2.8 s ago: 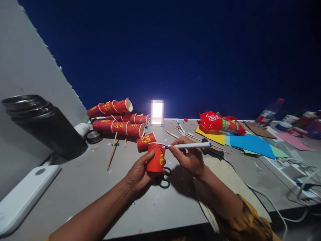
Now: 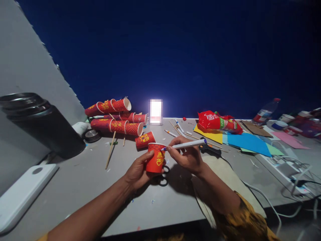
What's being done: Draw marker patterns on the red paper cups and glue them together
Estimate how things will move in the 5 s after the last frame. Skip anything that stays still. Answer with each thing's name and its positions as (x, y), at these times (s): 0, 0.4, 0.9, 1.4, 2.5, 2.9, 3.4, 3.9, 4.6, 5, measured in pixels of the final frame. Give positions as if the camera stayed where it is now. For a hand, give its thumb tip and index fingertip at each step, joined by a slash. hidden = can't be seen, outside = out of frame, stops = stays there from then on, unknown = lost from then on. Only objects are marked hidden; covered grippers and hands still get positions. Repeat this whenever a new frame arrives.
right hand: (169, 148)/(170, 151) (173, 143)/(175, 146) (169, 147)/(171, 150) (168, 149)/(170, 152) (169, 148)/(171, 151) (169, 149)/(171, 153) (174, 144)/(174, 147) (170, 148)/(171, 152) stops

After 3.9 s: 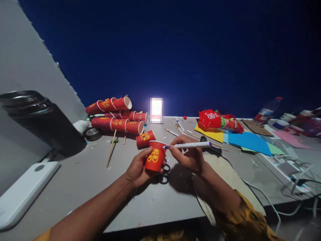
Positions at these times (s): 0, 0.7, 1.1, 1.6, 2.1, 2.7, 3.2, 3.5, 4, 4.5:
white marker with purple tip: (188, 145) (187, 144) (185, 146) (188, 143) (188, 144) (186, 145) (190, 142) (187, 145) (186, 146) (194, 143)

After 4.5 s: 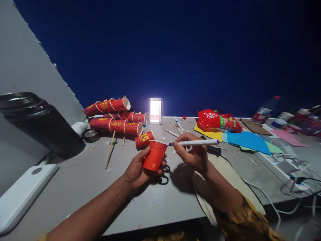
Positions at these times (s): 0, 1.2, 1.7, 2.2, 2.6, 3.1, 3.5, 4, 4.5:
white marker with purple tip: (193, 143) (185, 147) (192, 143) (187, 146) (186, 146) (192, 142) (188, 145) (187, 146) (193, 144)
right hand: (175, 143)/(175, 147) (169, 149)/(171, 152) (174, 144)/(175, 147) (171, 148)/(172, 151) (169, 148)/(171, 152) (174, 144)/(175, 147) (171, 147)/(173, 150) (169, 148)/(171, 152) (174, 144)/(175, 147)

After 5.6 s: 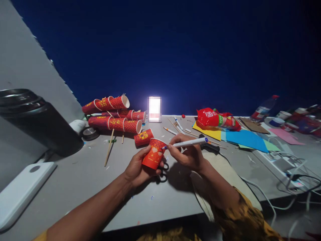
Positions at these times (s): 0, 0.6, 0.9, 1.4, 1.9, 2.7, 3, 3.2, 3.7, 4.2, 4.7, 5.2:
white marker with purple tip: (186, 143) (188, 143) (187, 143) (189, 142) (189, 143) (187, 144) (190, 142) (191, 142) (187, 144) (187, 143) (192, 136) (185, 144)
right hand: (169, 146)/(172, 150) (171, 144)/(173, 148) (170, 146)/(171, 149) (172, 144)/(174, 149) (172, 144)/(173, 148) (170, 146)/(172, 150) (173, 144)/(174, 147) (174, 143)/(175, 146) (170, 145)/(171, 148) (171, 145)/(173, 148) (175, 135)/(177, 137) (168, 144)/(169, 147)

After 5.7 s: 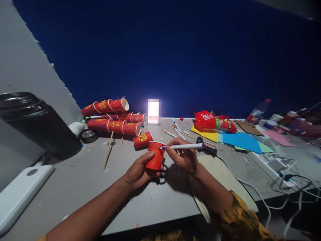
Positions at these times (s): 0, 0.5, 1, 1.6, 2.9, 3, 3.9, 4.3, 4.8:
white marker with purple tip: (183, 147) (184, 145) (189, 140) (185, 118) (186, 144) (186, 145) (183, 146) (184, 146) (187, 144)
right hand: (166, 148)/(168, 150) (170, 147)/(171, 150) (174, 139)/(176, 141) (177, 115)/(178, 119) (170, 143)/(170, 146) (170, 145)/(170, 148) (166, 147)/(167, 151) (167, 146)/(168, 151) (170, 143)/(171, 147)

